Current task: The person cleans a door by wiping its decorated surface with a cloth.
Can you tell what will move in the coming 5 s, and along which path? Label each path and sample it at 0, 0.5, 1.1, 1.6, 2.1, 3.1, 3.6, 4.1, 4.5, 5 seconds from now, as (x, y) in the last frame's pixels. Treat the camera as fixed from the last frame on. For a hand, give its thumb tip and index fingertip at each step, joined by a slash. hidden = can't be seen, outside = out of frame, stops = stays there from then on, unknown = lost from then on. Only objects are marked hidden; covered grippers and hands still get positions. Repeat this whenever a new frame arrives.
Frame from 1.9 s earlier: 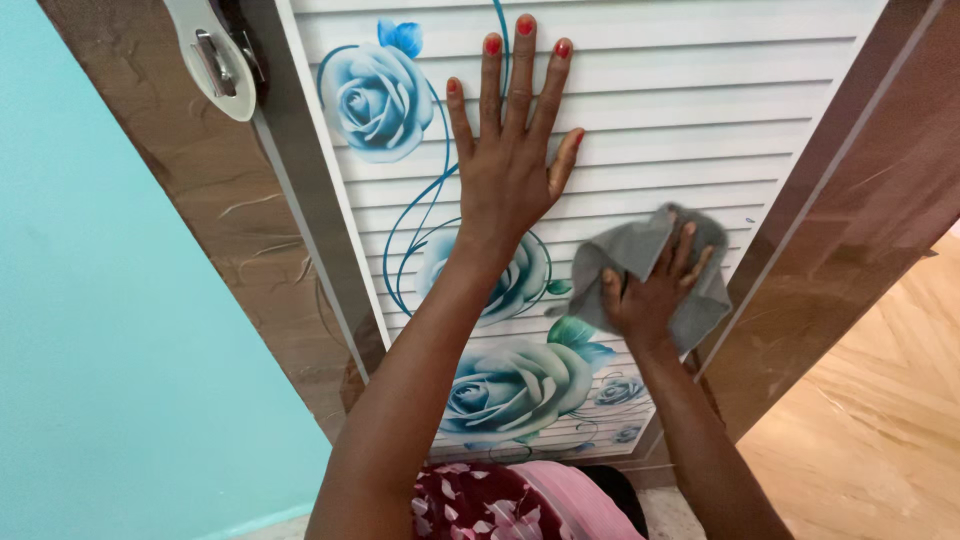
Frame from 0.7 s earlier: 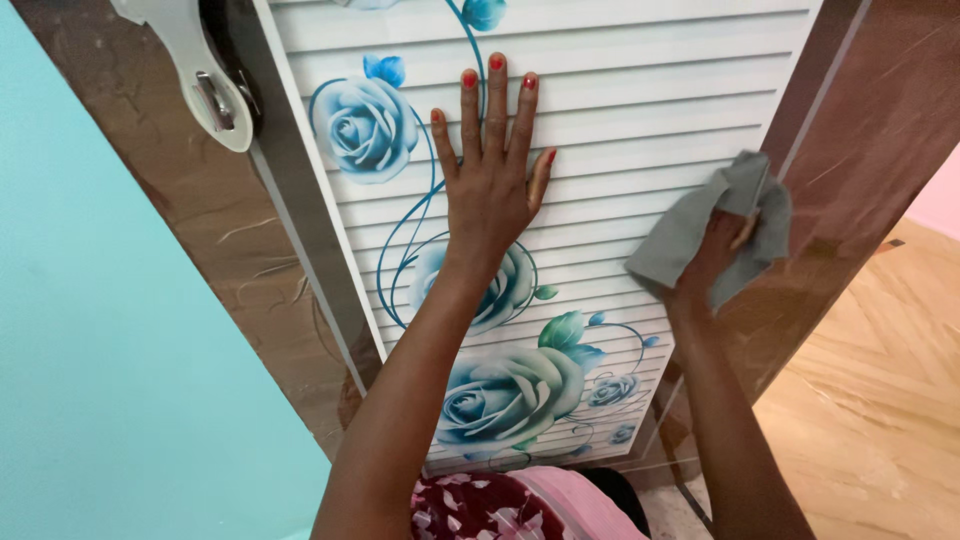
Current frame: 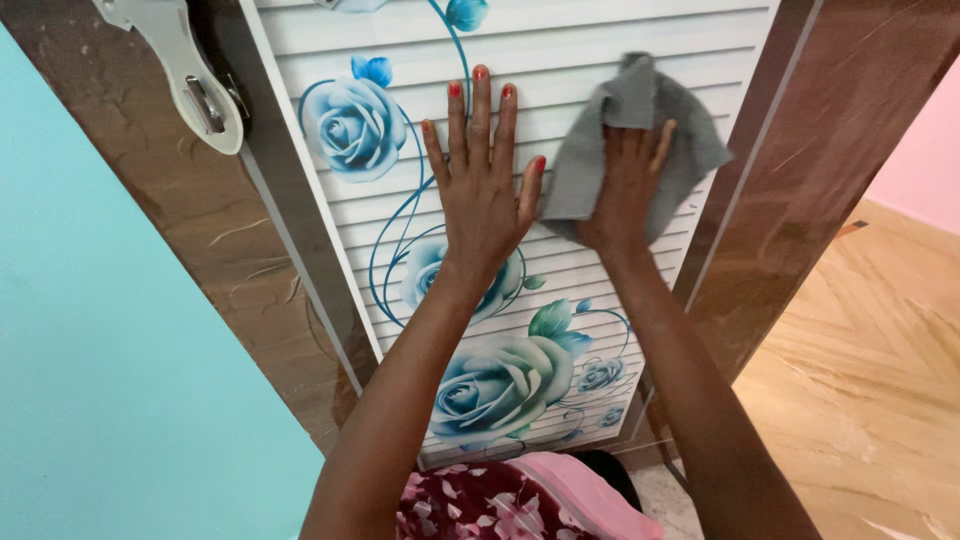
gray cleaning cloth: (633, 153) (444, 166) (330, 176) (361, 169) (459, 111) (487, 128) (383, 195) (451, 331) (453, 229) (350, 230)
left hand: (543, 156)/(515, 91) (481, 198)/(423, 138) (372, 181)/(320, 121) (459, 197)/(397, 114) (502, 118)/(465, 33) (554, 150)/(518, 65) (447, 196)/(383, 142) (491, 334)/(482, 297) (512, 241)/(494, 183) (413, 223)/(328, 189)
right hand: (618, 147)/(659, 99) (456, 200)/(438, 146) (682, 140)/(732, 104) (686, 143)/(727, 108) (635, 162)/(689, 122) (519, 224)/(556, 188) (518, 236)/(536, 191) (519, 231)/(539, 190) (521, 227)/(541, 192) (528, 263)/(546, 230)

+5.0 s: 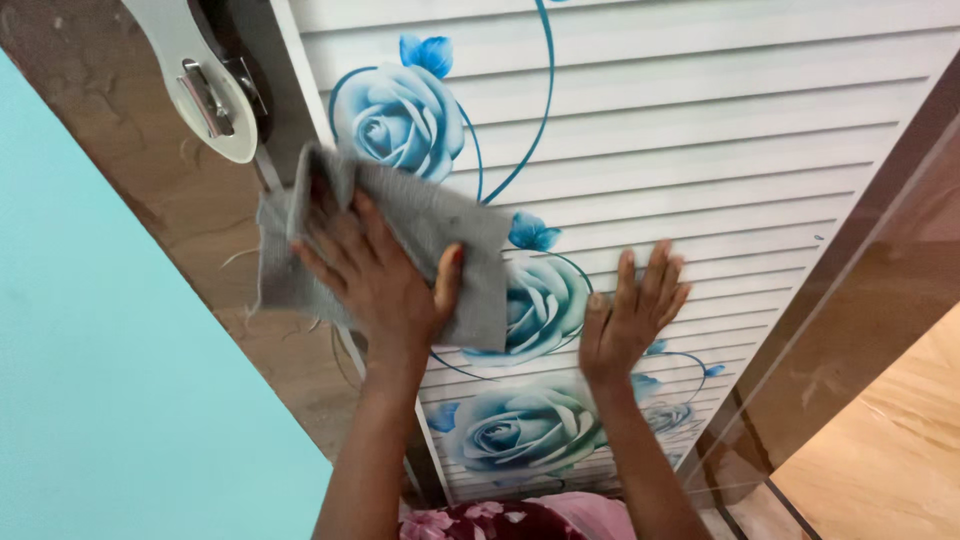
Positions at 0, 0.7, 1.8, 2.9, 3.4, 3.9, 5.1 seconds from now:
gray cleaning cloth: (382, 251) (429, 398) (456, 389) (515, 392) (692, 365) (501, 407) (474, 419)
left hand: (460, 243)/(356, 199) (480, 402)/(452, 375) (504, 404)/(487, 357) (414, 360)/(342, 333) (406, 361)/(342, 335) stops
right hand: (600, 295)/(626, 255) (561, 374)/(566, 358) (574, 418)/(571, 398) (543, 366)/(580, 340) (652, 348)/(710, 336) (452, 414)/(468, 373) (433, 425)/(430, 402)

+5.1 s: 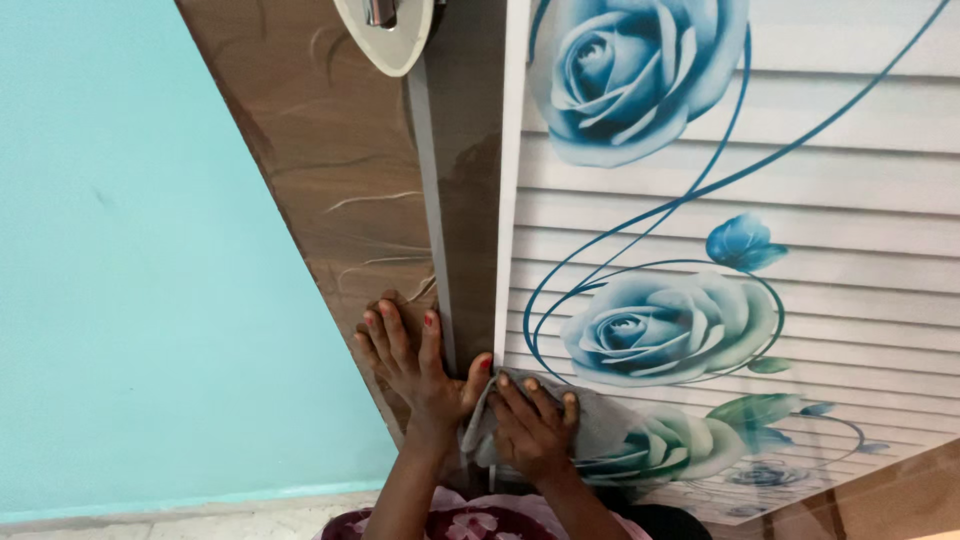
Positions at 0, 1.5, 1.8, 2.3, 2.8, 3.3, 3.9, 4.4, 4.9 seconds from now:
gray cleaning cloth: (543, 420) (642, 410) (799, 413) (612, 412) (812, 416) (682, 407) (803, 409) (586, 410) (578, 401)
left hand: (488, 354)/(427, 313) (486, 352)/(428, 313) (487, 352)/(429, 314) (484, 350)/(426, 314) (483, 353)/(427, 316) (482, 350)/(429, 316) (482, 352)/(431, 315) (472, 436)/(461, 386) (611, 438)/(615, 377)
right hand: (496, 414)/(495, 387) (615, 406)/(613, 386) (767, 404)/(816, 412) (570, 409)/(594, 373) (802, 409)/(847, 402) (651, 384)/(676, 369) (791, 390)/(842, 398) (554, 421)/(554, 379) (667, 411)/(692, 366)

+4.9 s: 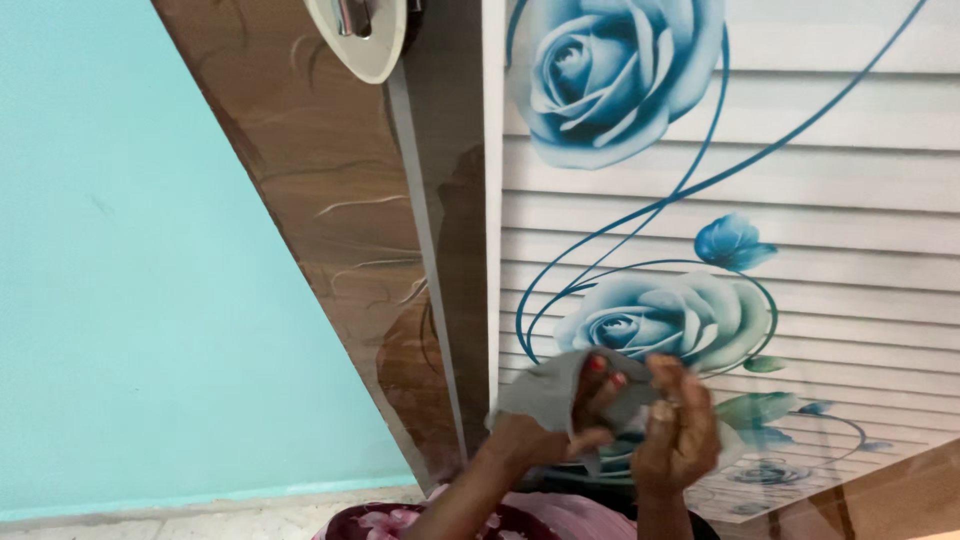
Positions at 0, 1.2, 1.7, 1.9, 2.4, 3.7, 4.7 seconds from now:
gray cleaning cloth: (578, 402) (400, 335) (526, 377) (408, 337) (482, 381) (546, 411) (591, 206)
left hand: (610, 439)/(614, 378) (478, 345)/(429, 301) (573, 393)/(573, 357) (481, 350)/(441, 305) (546, 380)/(518, 342) (588, 441)/(587, 402) (438, 367)/(406, 333)
right hand: (665, 413)/(691, 367) (684, 389)/(716, 358) (598, 384)/(597, 367) (591, 382)/(596, 363) (600, 380)/(603, 362) (621, 400)/(621, 367) (491, 212)/(516, 126)

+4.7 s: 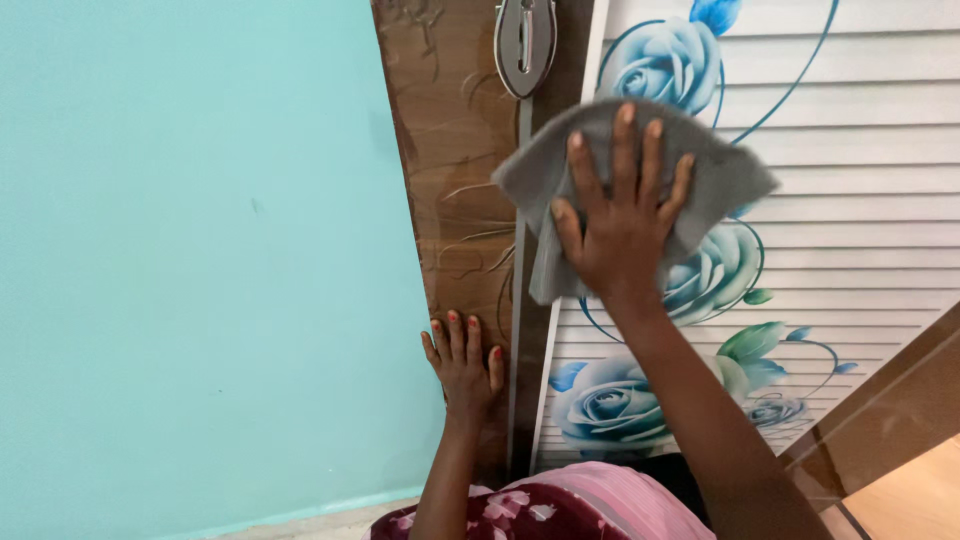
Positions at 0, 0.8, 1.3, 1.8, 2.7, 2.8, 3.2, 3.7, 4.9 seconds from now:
gray cleaning cloth: (627, 187) (773, 118) (509, 284) (554, 172) (513, 250) (509, 290) (445, 189) (571, 170) (727, 109)
right hand: (556, 201)/(576, 142) (683, 121)/(733, 53) (472, 307)/(453, 258) (517, 204)/(501, 126) (476, 259)/(471, 200) (464, 299)/(451, 248) (403, 224)/(369, 159) (523, 206)/(517, 136) (637, 102)/(708, 24)

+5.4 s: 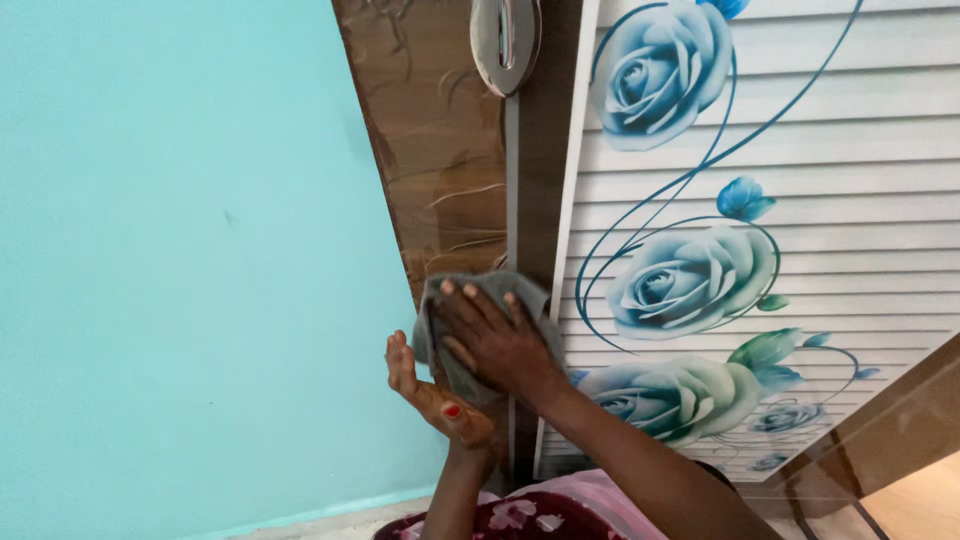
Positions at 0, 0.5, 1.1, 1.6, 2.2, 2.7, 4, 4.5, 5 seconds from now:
gray cleaning cloth: (483, 330) (503, 320) (741, 234) (682, 393) (689, 111) (949, 34) outside outside outside
left hand: (448, 403)/(405, 345) (454, 397)/(426, 340) (502, 361)/(471, 322) (506, 358)/(471, 327) (504, 363)/(469, 334) (495, 360)/(460, 331) (844, 119)/(906, 19) (846, 126)/(903, 23) (848, 125)/(901, 21)
right hand: (448, 342)/(438, 300) (474, 337)/(458, 289) (677, 233)/(730, 164) (636, 388)/(669, 356) (575, 129)/(677, 23) (834, 46)/outside outside outside outside

